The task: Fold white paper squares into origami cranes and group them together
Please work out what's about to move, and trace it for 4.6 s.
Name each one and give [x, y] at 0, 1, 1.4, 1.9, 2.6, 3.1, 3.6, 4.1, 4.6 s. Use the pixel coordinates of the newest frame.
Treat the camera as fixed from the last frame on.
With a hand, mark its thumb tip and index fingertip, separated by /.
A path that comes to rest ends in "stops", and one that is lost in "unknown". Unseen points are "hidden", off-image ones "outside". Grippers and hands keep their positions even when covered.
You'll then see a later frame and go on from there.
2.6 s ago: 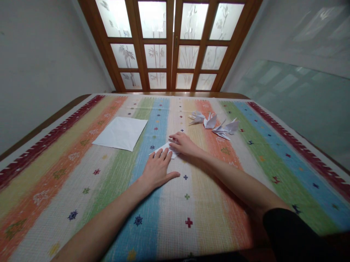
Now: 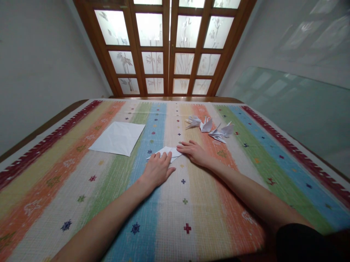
white paper being folded into a crane: [168, 153] [172, 144] [171, 145] [172, 146] [171, 147] [179, 155] [168, 152] [168, 157] [166, 157]
left hand: [174, 168]/[170, 155] [162, 149]/[166, 148] [171, 147]/[171, 149] [171, 149]/[171, 148] [170, 149]/[169, 148] [171, 154]/[173, 156] [167, 152]/[164, 147] [167, 152]/[168, 148] [163, 166]/[162, 168]
right hand: [184, 152]/[175, 151] [192, 142]/[191, 133] [174, 149]/[174, 145] [172, 149]/[172, 148] [173, 150]/[177, 140] [177, 155]/[178, 152] [181, 145]/[187, 131] [173, 165]/[170, 165] [171, 164]/[173, 165]

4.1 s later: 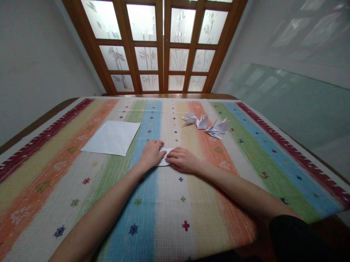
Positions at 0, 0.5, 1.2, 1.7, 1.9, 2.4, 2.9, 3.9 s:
left hand: [164, 151]/[164, 147] [160, 165]/[159, 167] [157, 163]/[153, 166] [156, 162]/[152, 166] [149, 163]/[143, 167] [174, 186]/[166, 162] [175, 179]/[168, 160] [175, 177]/[167, 162]
right hand: [170, 164]/[167, 164] [168, 162]/[170, 164] [166, 159]/[171, 162] [165, 157]/[169, 160] [165, 158]/[169, 160] [165, 157]/[169, 159] [174, 156]/[177, 154] [164, 152]/[161, 156]

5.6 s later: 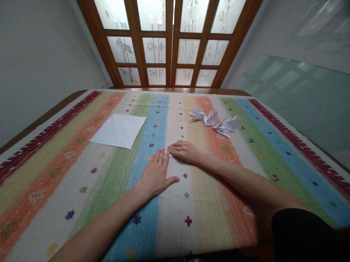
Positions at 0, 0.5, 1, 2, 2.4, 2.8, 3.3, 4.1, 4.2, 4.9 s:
white paper being folded into a crane: [167, 152] [175, 150] [177, 141] [173, 143] [172, 140] [172, 138] [172, 136] [174, 135] [173, 135] [170, 137]
left hand: [178, 178]/[168, 153] [175, 167]/[172, 156] [171, 145]/[173, 146] [172, 142]/[165, 139] [171, 142]/[164, 137] [173, 141]/[168, 140] [174, 141]/[170, 143] [175, 143]/[178, 146] [172, 142]/[175, 145] [172, 141]/[172, 141]
right hand: [172, 155]/[166, 154] [187, 148]/[180, 147] [194, 133]/[194, 128] [177, 139]/[175, 142] [177, 141]/[181, 137] [174, 142]/[178, 138] [174, 141]/[178, 139] [180, 143]/[176, 143] [179, 144]/[175, 143] [176, 147]/[177, 134]

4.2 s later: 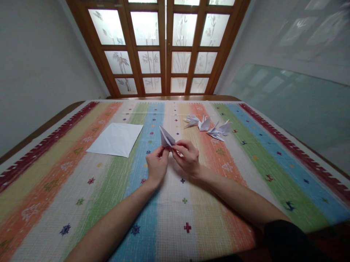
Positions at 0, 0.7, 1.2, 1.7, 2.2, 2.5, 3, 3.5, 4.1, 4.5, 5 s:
white paper being folded into a crane: [168, 141] [166, 143] [164, 145] [164, 149] [159, 149] [159, 149] [162, 150] [163, 148] [166, 149] stops
left hand: [168, 148]/[172, 151] [169, 147]/[168, 147] [171, 147]/[168, 145] [166, 146]/[165, 145] [158, 141]/[158, 144] [158, 141]/[158, 145] [162, 145]/[154, 140] [164, 147]/[154, 138] [169, 150]/[160, 141] [168, 150]/[158, 140] [163, 150]/[166, 147]
right hand: [174, 150]/[171, 149] [172, 152]/[172, 140] [172, 152]/[164, 145] [167, 149]/[172, 146] [160, 160]/[164, 162] [159, 169]/[161, 163] [169, 154]/[165, 146] [167, 155]/[169, 149] [168, 152]/[173, 147] [170, 155]/[168, 148] [172, 154]/[171, 150]

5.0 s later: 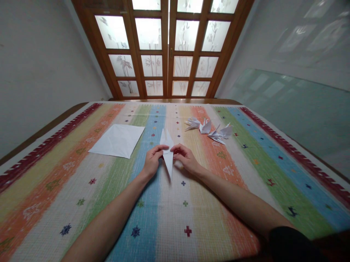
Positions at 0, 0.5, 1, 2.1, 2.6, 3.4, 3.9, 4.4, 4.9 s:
white paper being folded into a crane: [167, 153] [169, 153] [169, 154] [171, 155] [173, 154] [160, 144] [167, 153] [170, 153] [170, 146]
left hand: [164, 152]/[167, 149] [170, 158]/[167, 154] [172, 153]/[167, 155] [171, 154]/[162, 153] [167, 152]/[164, 152] [164, 148]/[161, 152] [168, 153]/[159, 141] [169, 160]/[169, 155] [172, 156]/[169, 160]
right hand: [173, 156]/[172, 152] [172, 156]/[174, 153] [170, 155]/[173, 154] [172, 152]/[177, 154] [174, 151]/[179, 145] [167, 164]/[161, 161] [172, 158]/[166, 155] [172, 157]/[171, 153] [172, 157]/[173, 157]

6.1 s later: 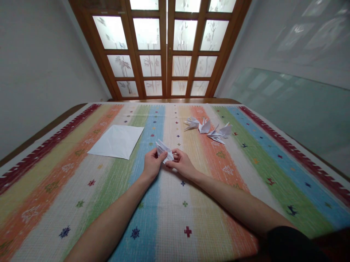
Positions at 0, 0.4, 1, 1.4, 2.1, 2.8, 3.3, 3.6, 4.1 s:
white paper being folded into a crane: [165, 152] [165, 159] [168, 151] [168, 150] [173, 154] [170, 152] [170, 151] [168, 149] [169, 148]
left hand: [167, 152]/[165, 153] [164, 149]/[160, 157] [173, 156]/[163, 156] [173, 156]/[163, 147] [173, 158]/[168, 154] [162, 150]/[160, 153] [172, 157]/[169, 151] [169, 153]/[166, 150] [168, 155]/[166, 152]
right hand: [165, 163]/[169, 156] [164, 168]/[169, 167] [171, 159]/[174, 157] [171, 158]/[172, 151] [170, 160]/[171, 154] [175, 151]/[176, 152] [172, 153]/[172, 149] [172, 153]/[174, 148] [170, 156]/[170, 155]

